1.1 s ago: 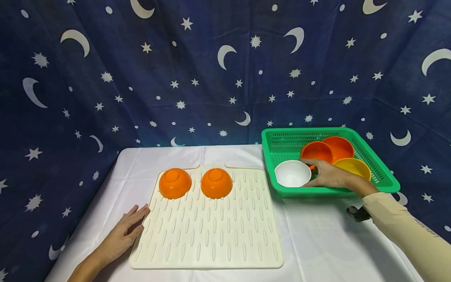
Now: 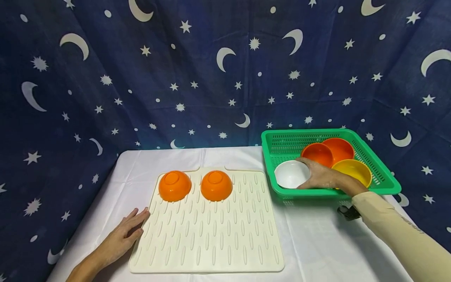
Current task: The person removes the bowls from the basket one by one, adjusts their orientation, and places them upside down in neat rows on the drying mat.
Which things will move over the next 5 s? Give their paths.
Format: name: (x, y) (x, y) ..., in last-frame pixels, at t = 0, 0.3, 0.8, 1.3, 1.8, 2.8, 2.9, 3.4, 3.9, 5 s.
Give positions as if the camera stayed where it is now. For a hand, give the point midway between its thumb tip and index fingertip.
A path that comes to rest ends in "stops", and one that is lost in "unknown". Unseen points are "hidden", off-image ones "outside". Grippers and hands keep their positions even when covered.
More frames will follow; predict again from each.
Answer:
white bowl: (292, 175) (293, 171) (298, 165) (296, 166) (287, 174) (246, 202) (245, 202) (242, 201) (239, 195) (253, 193)
left hand: (147, 221) (147, 221) (147, 221) (148, 216) (178, 217) (229, 197) (229, 197) (228, 195) (235, 198) (251, 197)
right hand: (296, 175) (297, 172) (303, 167) (302, 168) (293, 175) (251, 203) (250, 203) (249, 200) (255, 197) (260, 195)

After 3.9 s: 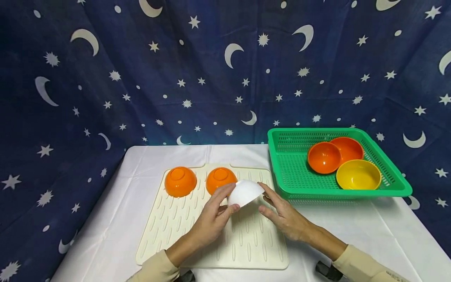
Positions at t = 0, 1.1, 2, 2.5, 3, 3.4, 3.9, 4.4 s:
white bowl: (245, 193) (259, 191) (257, 186) stops
left hand: (240, 196) (256, 195) (256, 190) (256, 189) (252, 192) (235, 205) (166, 201) (157, 217)
right hand: (260, 195) (265, 193) (265, 196) (264, 199) (264, 204) (261, 212) (280, 200) (313, 166)

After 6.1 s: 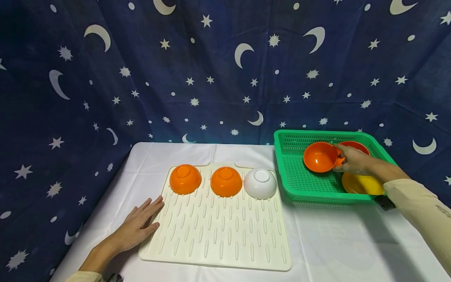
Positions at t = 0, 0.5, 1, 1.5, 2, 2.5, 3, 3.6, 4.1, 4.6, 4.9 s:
red-orange bowl: (321, 157) (320, 157) (319, 156) (317, 156) (317, 154) (320, 151) (321, 153) (315, 159) (303, 174) (281, 192) (261, 204)
right hand: (337, 159) (333, 156) (329, 156) (323, 156) (322, 155) (326, 153) (326, 155) (321, 161) (307, 176) (285, 194) (267, 205)

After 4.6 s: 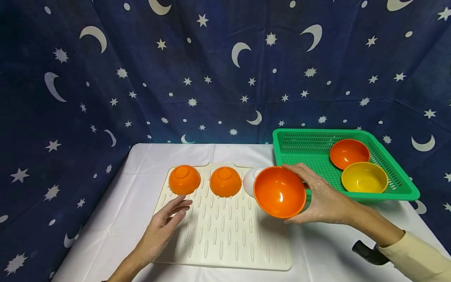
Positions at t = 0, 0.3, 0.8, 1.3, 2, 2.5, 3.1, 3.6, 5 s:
red-orange bowl: (280, 192) (260, 204) (249, 215) (241, 214) (221, 200) (207, 208) (184, 216) (177, 217) (174, 223)
left hand: (187, 204) (218, 212) (237, 211) (230, 208) (215, 202) (205, 215) (182, 226) (174, 227) (170, 234)
right hand: (283, 194) (265, 205) (253, 216) (246, 214) (236, 208) (221, 214) (198, 226) (194, 229) (198, 244)

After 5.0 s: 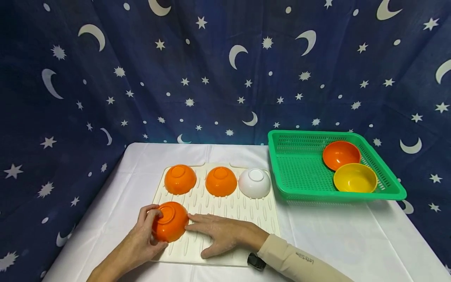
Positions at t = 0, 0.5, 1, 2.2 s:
left hand: (166, 232) (163, 224) (149, 234) (150, 235)
right hand: (194, 242) (211, 223) (238, 213) (321, 167)

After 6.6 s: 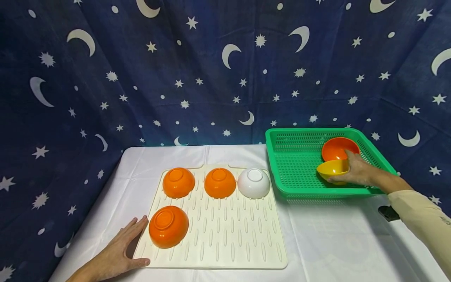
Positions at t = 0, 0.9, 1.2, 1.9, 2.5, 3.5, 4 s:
yellow bowl: (334, 171) (329, 163) (327, 162) (306, 169) (273, 193) (240, 210) (237, 211)
left hand: (149, 241) (149, 241) (149, 238) (160, 217) (200, 214) (233, 213) (227, 212)
right hand: (340, 165) (332, 161) (329, 162) (309, 167) (275, 193) (243, 211) (239, 211)

